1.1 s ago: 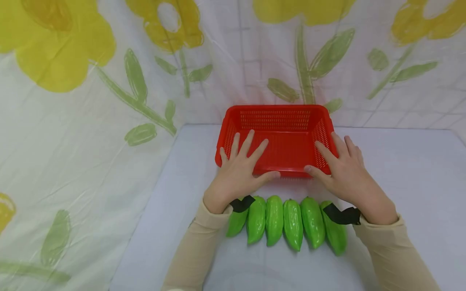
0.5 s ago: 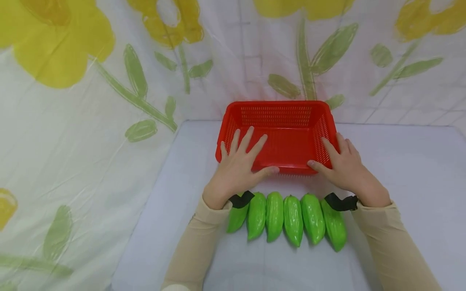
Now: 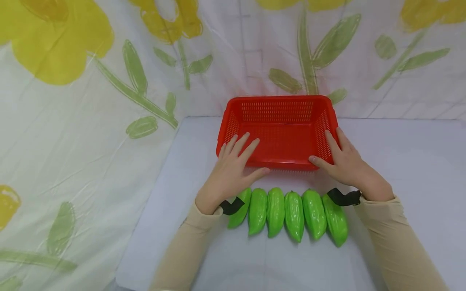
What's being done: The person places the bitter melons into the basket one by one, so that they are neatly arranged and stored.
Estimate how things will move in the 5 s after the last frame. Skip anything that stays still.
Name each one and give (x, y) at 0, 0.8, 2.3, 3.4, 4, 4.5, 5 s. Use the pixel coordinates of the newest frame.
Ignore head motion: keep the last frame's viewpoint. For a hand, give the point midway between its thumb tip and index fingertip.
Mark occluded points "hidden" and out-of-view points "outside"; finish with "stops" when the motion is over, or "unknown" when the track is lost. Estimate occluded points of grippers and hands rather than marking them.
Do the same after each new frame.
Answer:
green bitter melon: (240, 209) (240, 209) (241, 202) (286, 135) (312, 131) (315, 136) (315, 139)
left hand: (260, 155) (245, 186) (241, 192) (285, 126) (313, 121) (316, 124) (315, 125)

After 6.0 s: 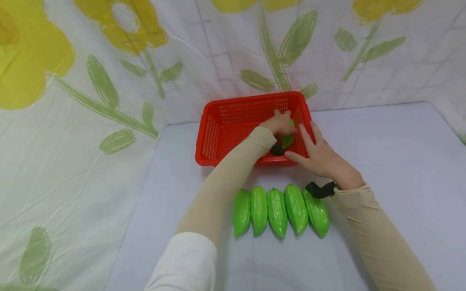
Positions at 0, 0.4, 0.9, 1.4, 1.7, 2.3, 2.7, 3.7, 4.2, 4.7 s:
left hand: (291, 122) (289, 108) (287, 102) (282, 124) (268, 146) (243, 182) (241, 197) (245, 201) (245, 201) (241, 197)

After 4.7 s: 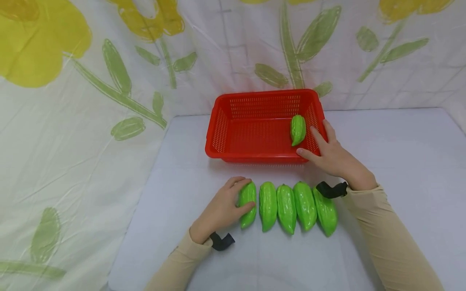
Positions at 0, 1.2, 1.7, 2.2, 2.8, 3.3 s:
green bitter melon: (248, 205) (257, 172) (267, 152) (280, 134) (288, 122) (289, 119)
left hand: (250, 192) (261, 161) (272, 140) (284, 123) (290, 110) (292, 109)

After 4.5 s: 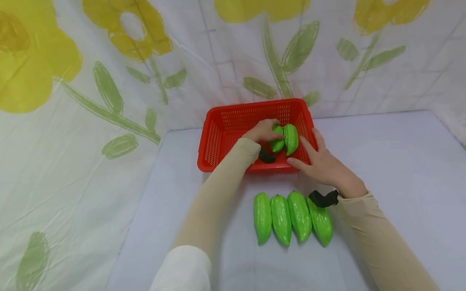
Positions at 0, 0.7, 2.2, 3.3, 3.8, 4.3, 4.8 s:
left hand: (280, 130) (280, 130) (279, 115) (254, 169) (256, 191) (261, 203) (264, 206)

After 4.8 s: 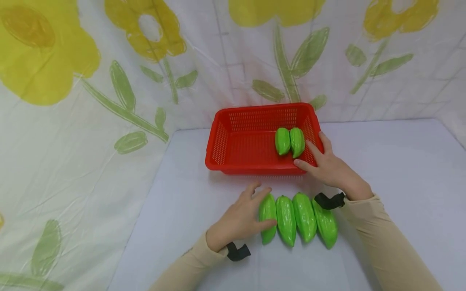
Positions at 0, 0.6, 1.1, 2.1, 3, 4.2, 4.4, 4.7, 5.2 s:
green bitter melon: (268, 218) (268, 218) (268, 218) (268, 217) (265, 211) (262, 187) (264, 176) (267, 163) (270, 143)
left hand: (271, 205) (273, 208) (273, 208) (274, 210) (271, 204) (270, 181) (271, 169) (273, 153) (274, 132)

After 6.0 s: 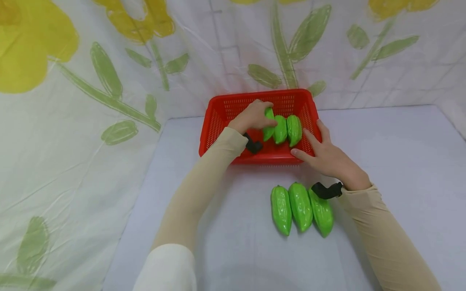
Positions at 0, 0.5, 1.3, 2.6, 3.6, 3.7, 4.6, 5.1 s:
left hand: (272, 114) (269, 119) (270, 123) (274, 112) (279, 133) (280, 139) (281, 191) (286, 199)

